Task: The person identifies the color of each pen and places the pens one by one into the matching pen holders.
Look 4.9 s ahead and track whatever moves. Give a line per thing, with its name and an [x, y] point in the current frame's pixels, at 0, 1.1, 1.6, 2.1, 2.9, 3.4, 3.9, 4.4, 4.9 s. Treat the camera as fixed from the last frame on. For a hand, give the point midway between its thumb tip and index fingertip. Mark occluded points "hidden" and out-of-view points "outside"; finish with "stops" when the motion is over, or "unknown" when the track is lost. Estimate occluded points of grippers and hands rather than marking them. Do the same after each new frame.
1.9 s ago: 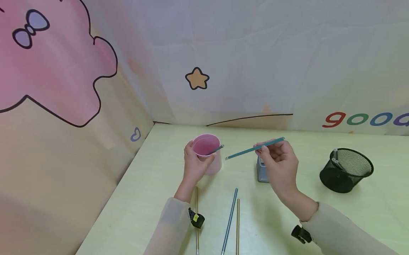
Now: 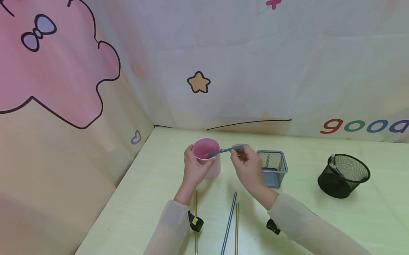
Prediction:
teal blue pencil: [226, 150] [215, 153] stops
right hand: [232, 148] [223, 151] [222, 151] [221, 151] [227, 155] [229, 166] [230, 184] [230, 199] [230, 203]

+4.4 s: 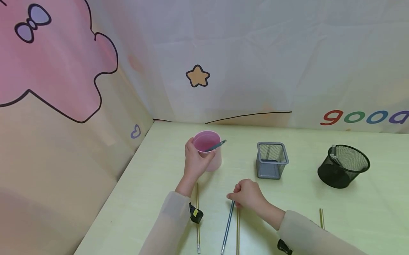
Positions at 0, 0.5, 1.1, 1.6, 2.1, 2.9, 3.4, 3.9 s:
teal blue pencil: [229, 220] [229, 219] [232, 218] [232, 218] [234, 216] [234, 206] [237, 203] [246, 182]
right hand: [231, 192] [231, 195] [233, 193] [232, 194] [231, 192] [233, 180] [238, 175] [250, 162]

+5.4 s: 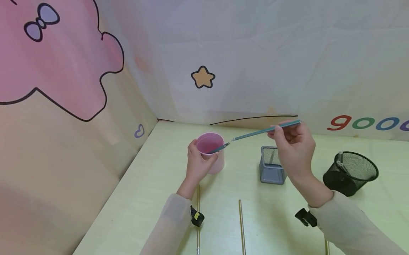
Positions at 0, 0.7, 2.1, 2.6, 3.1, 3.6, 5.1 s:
teal blue pencil: [266, 130] [252, 132] [229, 145] [224, 147] [220, 148] [218, 149] hidden
right hand: [273, 127] [259, 129] [235, 142] [229, 144] [226, 146] [226, 146] [264, 143]

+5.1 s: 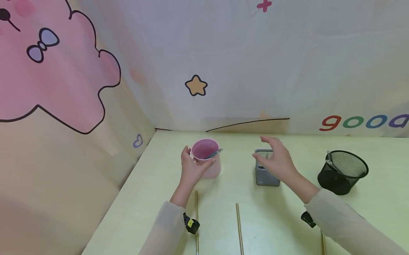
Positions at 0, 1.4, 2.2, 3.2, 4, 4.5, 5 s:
gold pencil: [197, 224] [197, 224] [197, 224] [197, 224] [197, 224] [201, 221] [207, 215]
left hand: [203, 151] [202, 190] [199, 201] [201, 204] [202, 204] [210, 201] [213, 198]
right hand: [256, 145] [271, 155] [273, 156] unknown

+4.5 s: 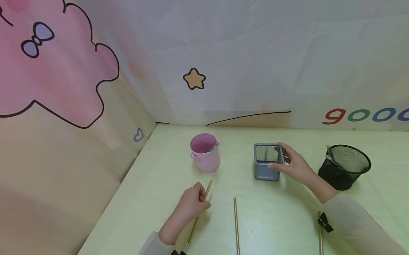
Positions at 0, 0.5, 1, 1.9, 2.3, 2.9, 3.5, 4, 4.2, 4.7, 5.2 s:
gold pencil: [198, 215] [204, 210] [214, 192] [233, 168] [234, 161] [237, 152] [244, 151] [245, 152] [246, 152] [248, 156] [251, 159]
left hand: [207, 195] [210, 193] [216, 181] [231, 161] [231, 157] [234, 148] [243, 148] [245, 149] [246, 150] [247, 154] [249, 157]

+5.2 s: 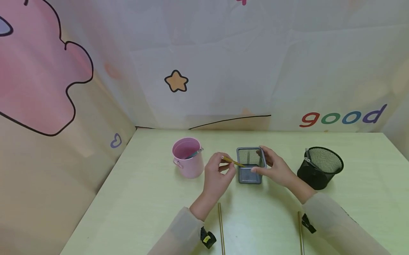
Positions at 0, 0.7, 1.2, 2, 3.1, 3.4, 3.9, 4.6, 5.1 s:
left hand: [232, 161] [236, 162] [237, 163] [235, 164] [229, 179] [226, 188] [226, 197] [222, 206] [219, 207]

